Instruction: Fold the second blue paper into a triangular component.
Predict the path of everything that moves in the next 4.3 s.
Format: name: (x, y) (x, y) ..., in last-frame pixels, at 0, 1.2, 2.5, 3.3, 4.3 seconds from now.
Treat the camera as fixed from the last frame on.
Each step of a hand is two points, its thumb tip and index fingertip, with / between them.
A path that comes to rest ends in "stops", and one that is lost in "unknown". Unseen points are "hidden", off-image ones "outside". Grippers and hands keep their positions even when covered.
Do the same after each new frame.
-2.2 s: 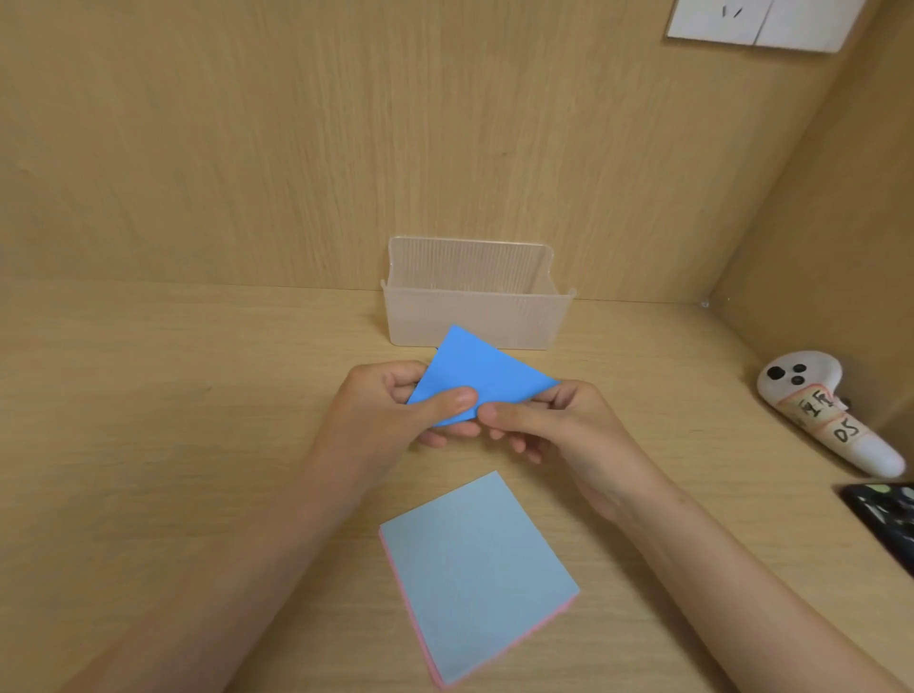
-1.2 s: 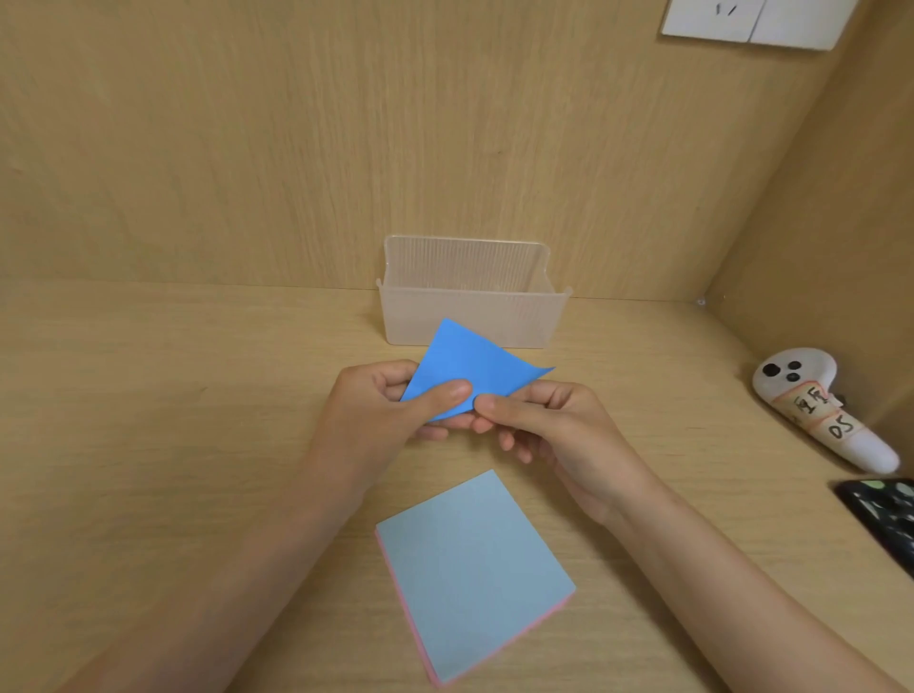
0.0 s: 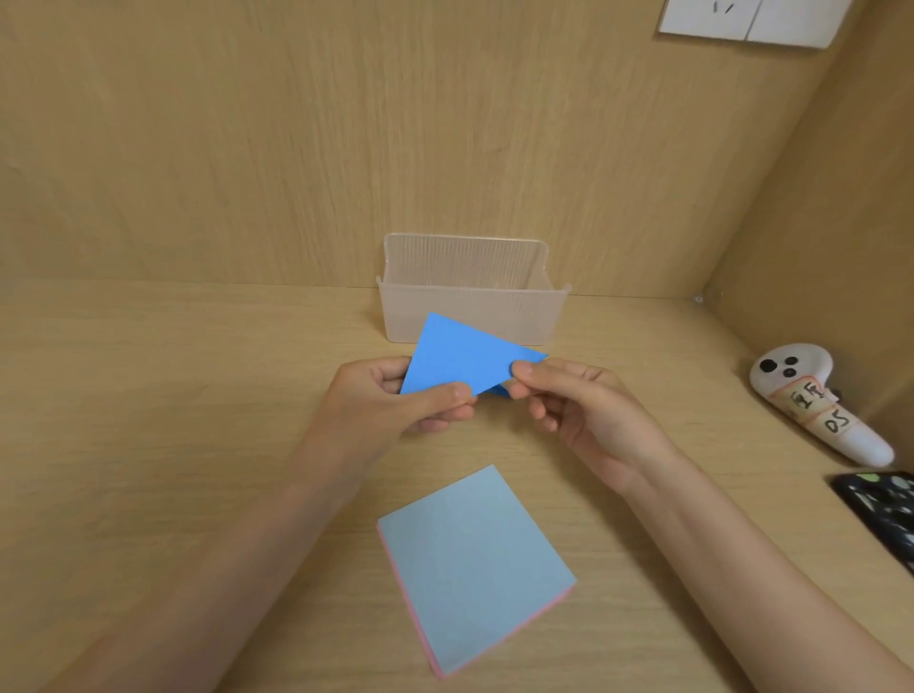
bright blue origami paper: (463, 356) (466, 358) (505, 335) (500, 340) (473, 389)
left hand: (470, 389)/(466, 374) (473, 390)/(467, 376) (456, 390)/(446, 382) (451, 393)/(438, 388) (446, 358)/(452, 361)
right hand: (515, 374)/(511, 382) (477, 396)/(486, 410) (522, 362)/(526, 381) (515, 366)/(518, 373) (498, 399)/(506, 404)

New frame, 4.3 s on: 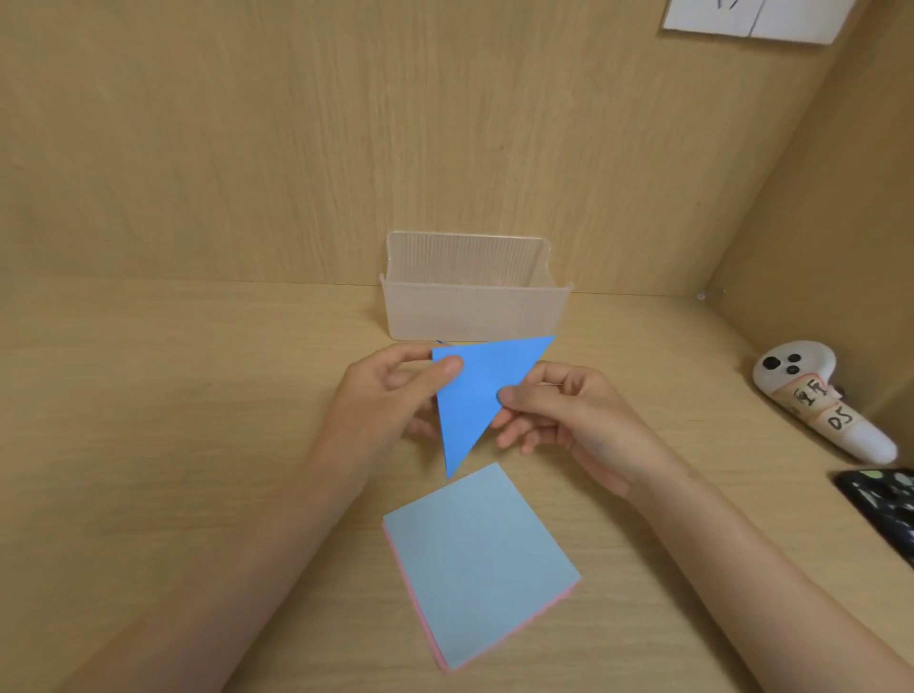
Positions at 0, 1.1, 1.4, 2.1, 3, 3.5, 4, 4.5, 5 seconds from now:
bright blue origami paper: (477, 386) (498, 351) (500, 354) (464, 399) (466, 403) (469, 397) (469, 398) (468, 394) (470, 384)
left hand: (450, 356)/(456, 358) (462, 365)/(497, 379) (473, 378)/(504, 389) (456, 361)/(457, 326) (461, 360)/(455, 344) (455, 350)/(439, 313) (456, 349)/(445, 335) (453, 348)/(440, 334) (445, 342)/(433, 337)
right hand: (502, 397)/(510, 401) (523, 365)/(512, 367) (528, 362)/(521, 352) (489, 398)/(497, 389) (493, 409)/(500, 404) (496, 394)/(507, 354) (495, 393)/(510, 365) (494, 385)/(503, 362) (501, 374)/(490, 385)

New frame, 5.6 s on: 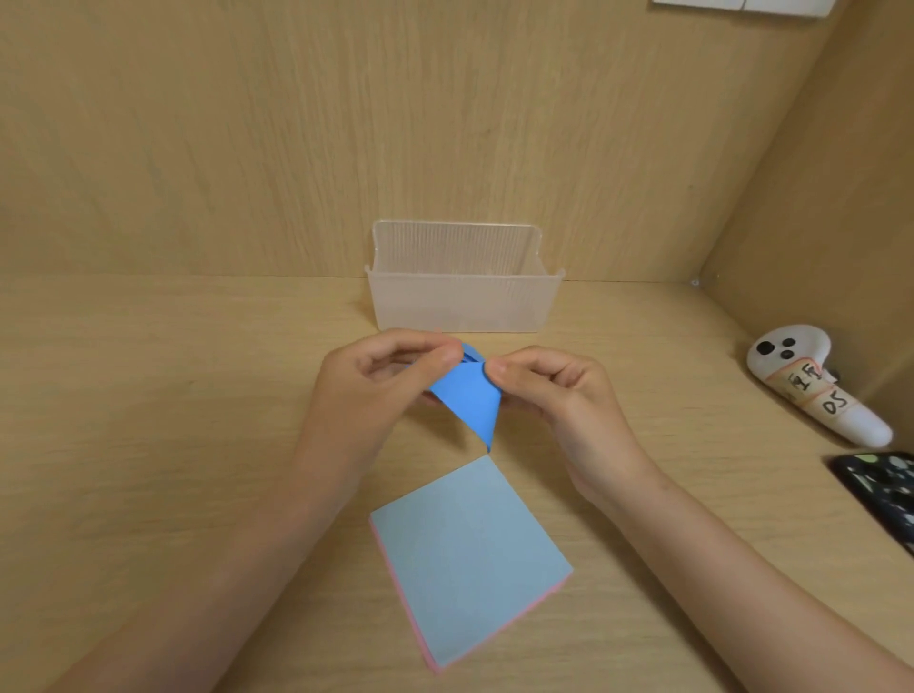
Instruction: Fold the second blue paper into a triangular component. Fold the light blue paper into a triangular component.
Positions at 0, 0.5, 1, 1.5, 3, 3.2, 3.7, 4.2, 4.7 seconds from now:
bright blue origami paper: (470, 396) (471, 392) (462, 424) (457, 420) (438, 387) (436, 393) (468, 370) (504, 354) (496, 342)
light blue origami paper: (471, 556) (471, 556) (471, 556) (471, 556) (471, 556) (471, 556) (471, 556) (471, 556) (466, 533)
left hand: (451, 353)/(456, 344) (454, 361)/(453, 361) (473, 383)/(476, 383) (460, 363)/(463, 369) (430, 335)/(435, 347) (430, 341)/(432, 350) (443, 344)/(457, 344) (488, 514)/(484, 424) (479, 468)/(459, 462)
right hand: (490, 369)/(480, 380) (482, 373)/(474, 382) (465, 401)/(464, 407) (460, 395)/(457, 409) (459, 401)/(509, 434) (483, 362)/(497, 396) (498, 367)/(503, 359) (532, 356)/(537, 366) (509, 339)/(500, 369)

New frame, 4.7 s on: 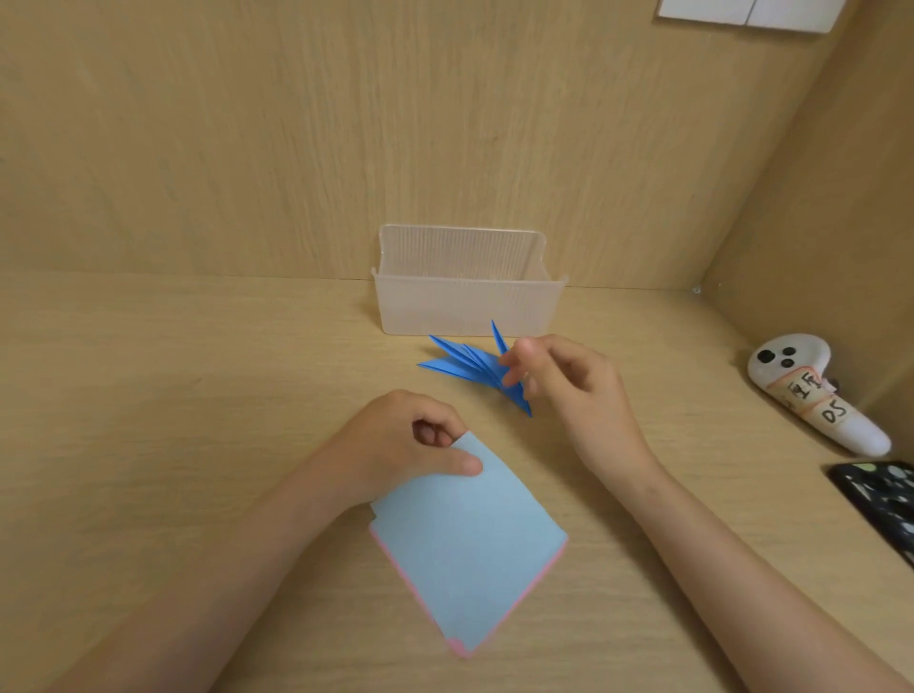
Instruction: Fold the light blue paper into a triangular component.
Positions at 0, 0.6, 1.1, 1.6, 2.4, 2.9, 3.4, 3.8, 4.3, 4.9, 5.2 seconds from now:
light blue origami paper: (468, 533) (465, 420) (442, 396) (478, 399) (485, 402) (472, 417) (474, 418) (473, 419) (472, 403) (466, 367) (466, 365)
left hand: (481, 469)/(462, 463) (454, 390)/(460, 384) (418, 358)/(439, 367) (460, 365)/(489, 397) (468, 383)/(481, 406) (468, 375)/(468, 365) (469, 374)/(471, 366) (472, 373)/(473, 366) (466, 365)/(461, 358) (432, 337)/(426, 334) (430, 337)/(424, 333)
right hand: (513, 342)/(504, 372) (487, 378)/(484, 344) (467, 464)/(441, 390) (488, 380)/(493, 386) (492, 371)/(498, 374) (482, 379)/(487, 387) (481, 380)/(487, 387) (482, 378)/(489, 389) (490, 360)/(493, 372) (476, 378)/(464, 388) (485, 371)/(470, 389)

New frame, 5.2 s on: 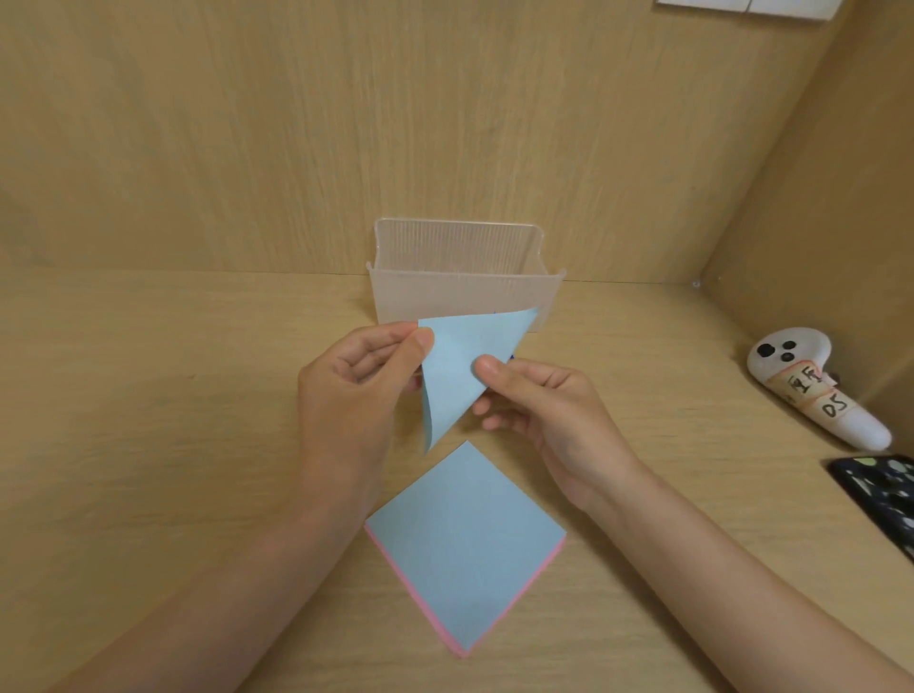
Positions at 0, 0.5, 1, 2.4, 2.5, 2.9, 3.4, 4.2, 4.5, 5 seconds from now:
light blue origami paper: (461, 360) (465, 351) (468, 346) (401, 362) (401, 362) (405, 365) (397, 360) (441, 391) (439, 397) (436, 397)
left hand: (425, 332)/(419, 328) (422, 330)/(419, 328) (422, 332)/(422, 333) (418, 319)/(415, 347) (413, 316)/(412, 344) (416, 318)/(413, 348) (411, 313)/(410, 346) (475, 372)/(469, 372) (459, 355)/(456, 359) (444, 340)/(448, 352)
right hand: (481, 367)/(466, 385) (486, 363)/(474, 383) (492, 353)/(477, 374) (449, 417)/(449, 432) (449, 419)/(447, 431) (458, 424)/(458, 435) (476, 401)/(475, 414) (466, 396)/(468, 395) stops

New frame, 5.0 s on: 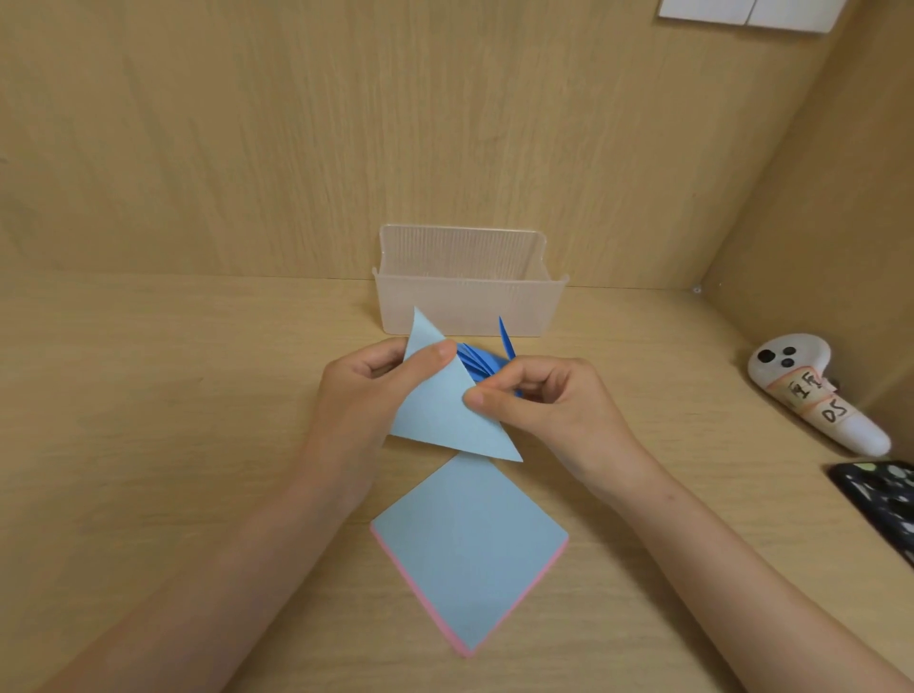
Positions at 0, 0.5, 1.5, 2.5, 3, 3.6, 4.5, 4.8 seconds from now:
light blue origami paper: (441, 400) (440, 414) (457, 381) (478, 372) (467, 392) (468, 398) (470, 404) (465, 397)
left hand: (449, 344)/(453, 356) (411, 318)/(415, 319) (455, 363)/(468, 348) (446, 347)/(481, 350) (452, 341)/(467, 344) (455, 357)/(470, 345) (455, 352)/(472, 349) (444, 344)/(464, 342)
right hand: (467, 400)/(475, 406) (465, 411)/(471, 417) (489, 396)/(477, 373) (503, 367)/(502, 365) (488, 383)/(493, 374) (486, 383)/(494, 376) (482, 382)/(490, 379) (482, 375)/(484, 376)

